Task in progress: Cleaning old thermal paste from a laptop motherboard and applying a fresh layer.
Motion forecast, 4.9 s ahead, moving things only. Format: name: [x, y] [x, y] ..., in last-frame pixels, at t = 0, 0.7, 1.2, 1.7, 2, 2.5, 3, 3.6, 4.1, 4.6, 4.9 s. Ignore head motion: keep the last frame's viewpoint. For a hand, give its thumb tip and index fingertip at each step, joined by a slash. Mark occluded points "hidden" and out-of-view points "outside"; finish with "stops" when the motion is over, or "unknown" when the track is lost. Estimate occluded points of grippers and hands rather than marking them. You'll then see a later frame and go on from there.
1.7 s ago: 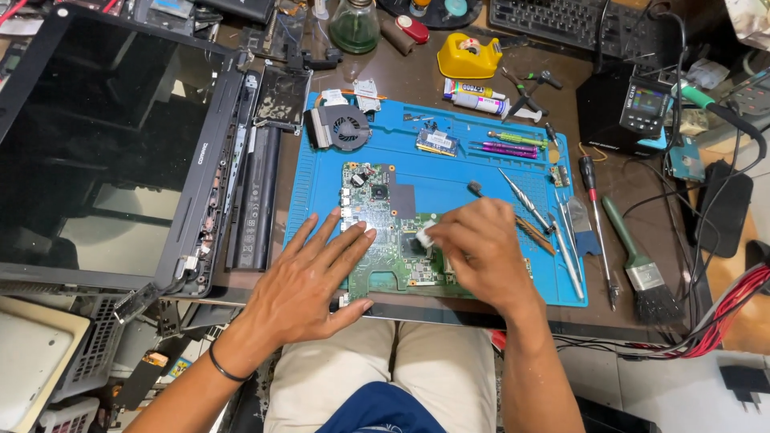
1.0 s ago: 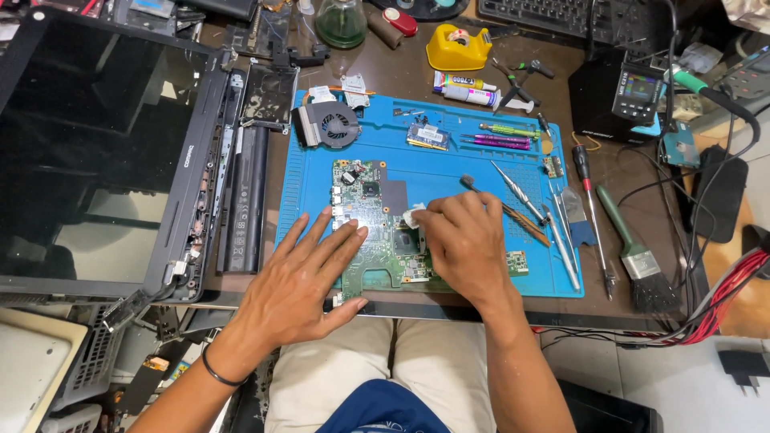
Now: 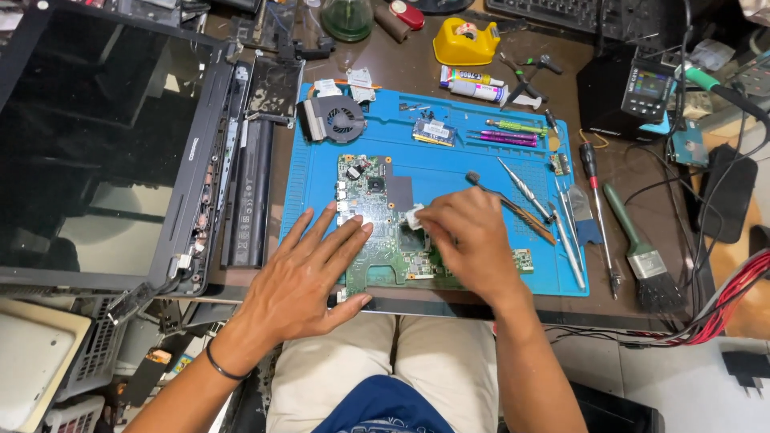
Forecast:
crumpled white tissue: [414, 218] [596, 185] stops
green-handled paintbrush: [642, 253] [639, 252] [637, 252] [694, 249] [441, 223] [449, 245] [710, 264] [632, 256] stops
right hand: [423, 228]/[416, 227] [624, 176]/[623, 175] [629, 266]/[650, 247] [656, 268]/[677, 262] [427, 233]/[434, 208] [426, 259]/[424, 237] [677, 268]/[719, 254] [529, 283]/[535, 249] [506, 286]/[504, 264] [525, 228]/[531, 217] [539, 238]/[543, 227]

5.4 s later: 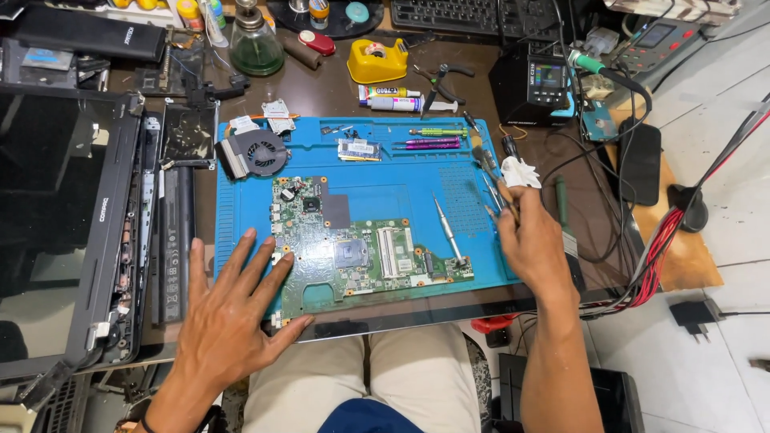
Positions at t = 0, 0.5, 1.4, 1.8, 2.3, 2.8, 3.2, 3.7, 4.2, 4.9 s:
brown toothbrush and small wooden brush: [502, 191] [452, 215] [475, 191] [467, 200] stops
silver precision screwdriver: [449, 231] [455, 217] [467, 193] stops
left hand: [311, 320]/[291, 257] [310, 319]/[291, 259] [312, 320]/[290, 259] [312, 321]/[287, 259] [336, 267]/[379, 232] [393, 246]/[452, 248] [284, 255]/[302, 229] [252, 276]/[264, 241] [263, 279]/[268, 255] [262, 277]/[268, 256]
right hand: [501, 216]/[501, 201] [453, 225]/[469, 231] [480, 199]/[497, 195] [462, 224]/[471, 215] [382, 337]/[387, 338] [486, 259]/[458, 259] [483, 242]/[484, 225] [451, 255]/[454, 237] stops

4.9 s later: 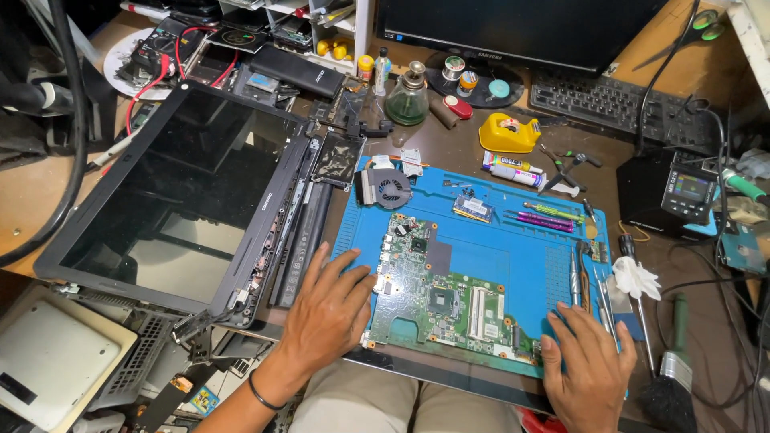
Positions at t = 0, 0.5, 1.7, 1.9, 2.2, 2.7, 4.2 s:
right hand: [548, 337]/[548, 320] [542, 337]/[544, 321] [541, 335]/[542, 320] [542, 335]/[542, 320] [541, 335]/[542, 319] [543, 335]/[544, 319] [575, 329]/[568, 318]

